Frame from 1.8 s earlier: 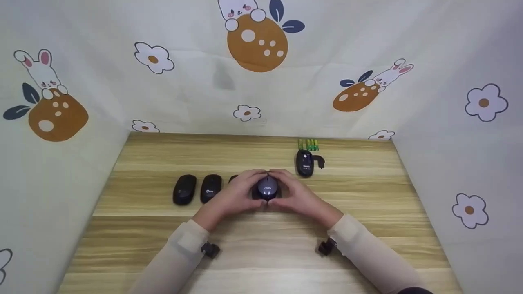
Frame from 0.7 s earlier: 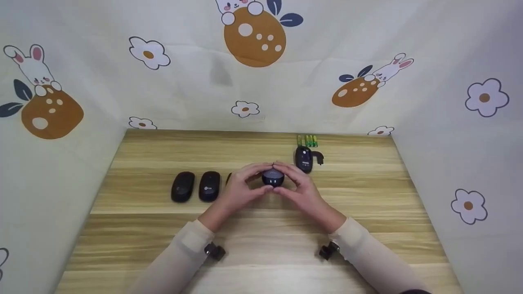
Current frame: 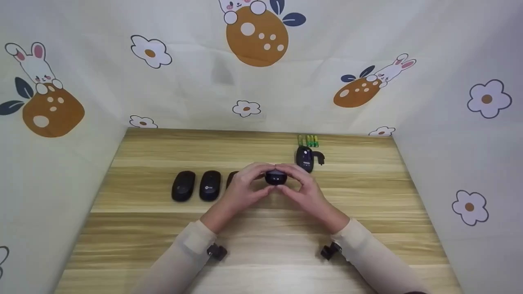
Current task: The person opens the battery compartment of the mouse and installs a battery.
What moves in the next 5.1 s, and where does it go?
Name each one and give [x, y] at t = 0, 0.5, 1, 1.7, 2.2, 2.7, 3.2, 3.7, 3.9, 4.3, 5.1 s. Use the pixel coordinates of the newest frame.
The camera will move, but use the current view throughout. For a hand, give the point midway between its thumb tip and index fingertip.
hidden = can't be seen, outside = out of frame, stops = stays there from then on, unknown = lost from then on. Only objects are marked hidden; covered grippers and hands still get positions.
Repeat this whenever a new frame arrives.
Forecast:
black wireless mouse with white label: [276, 176] [276, 177] [277, 187] [278, 190] [279, 191] [279, 193] [279, 193] [279, 194] stops
right hand: [273, 180] [274, 180] [276, 179] [278, 179] [278, 180] [278, 185] [278, 185] [279, 185] [280, 185] [279, 181] [285, 176]

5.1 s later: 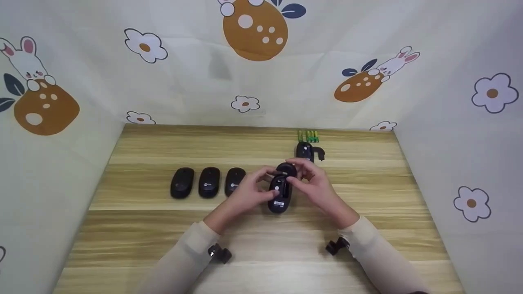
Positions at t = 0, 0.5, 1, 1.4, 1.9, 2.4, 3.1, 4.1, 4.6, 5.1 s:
black battery cover: [288, 168] [302, 164] [322, 153] [333, 148] [334, 150] stops
right hand: [285, 172] [298, 167] [318, 157] [331, 151] [332, 152] [332, 152] [333, 152] [318, 138] stops

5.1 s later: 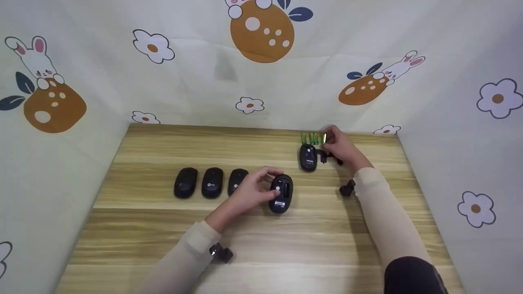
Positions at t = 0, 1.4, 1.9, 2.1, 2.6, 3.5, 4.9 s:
green battery: [324, 139] [325, 147] [315, 156] [310, 160] [300, 172] [289, 184] [289, 185]
right hand: [319, 142] [324, 146] [312, 155] [308, 159] [297, 169] [286, 182] [285, 180]

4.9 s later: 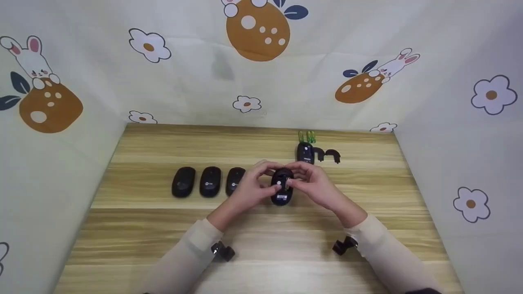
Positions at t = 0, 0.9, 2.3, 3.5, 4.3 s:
black wireless mouse with white label: [282, 187] [283, 188] [283, 183] [284, 169] [287, 156]
green battery: [287, 183] [288, 185] [287, 176] [288, 162] [291, 150]
left hand: [279, 180] [280, 180] [277, 173] [278, 170] [281, 158]
right hand: [283, 178] [283, 177] [282, 186] [283, 171] [286, 159]

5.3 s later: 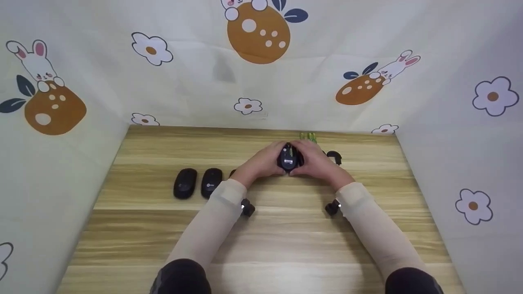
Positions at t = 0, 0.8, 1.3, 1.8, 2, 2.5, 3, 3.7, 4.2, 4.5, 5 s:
black wireless mouse with white logo: [237, 184] [237, 184] [237, 184] [237, 184] [237, 184] [237, 184] [237, 185] [241, 182] [252, 180] [260, 179] [270, 177]
left hand: [285, 161] [282, 161] [276, 159] [255, 167] [247, 174] [235, 183] [233, 186] [238, 185] [249, 181] [255, 180] [265, 179]
right hand: [285, 161] [289, 160] [284, 161] [265, 171] [258, 175] [243, 182] [236, 187] [238, 186] [251, 182] [259, 181] [269, 180]

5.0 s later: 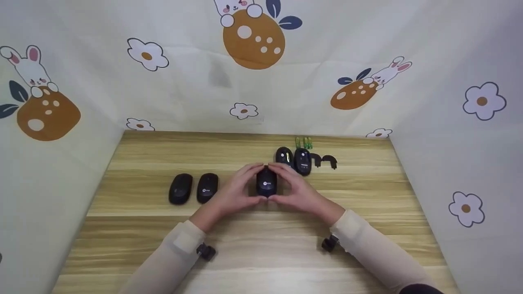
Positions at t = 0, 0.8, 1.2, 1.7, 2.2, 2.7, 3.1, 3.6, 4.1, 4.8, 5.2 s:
black wireless mouse with white logo: [266, 181] [274, 179] [276, 178] [276, 180] [277, 179] [276, 187] [277, 189] stops
left hand: [261, 184] [269, 183] [272, 183] stops
right hand: [265, 184] [275, 187] [276, 183] stops

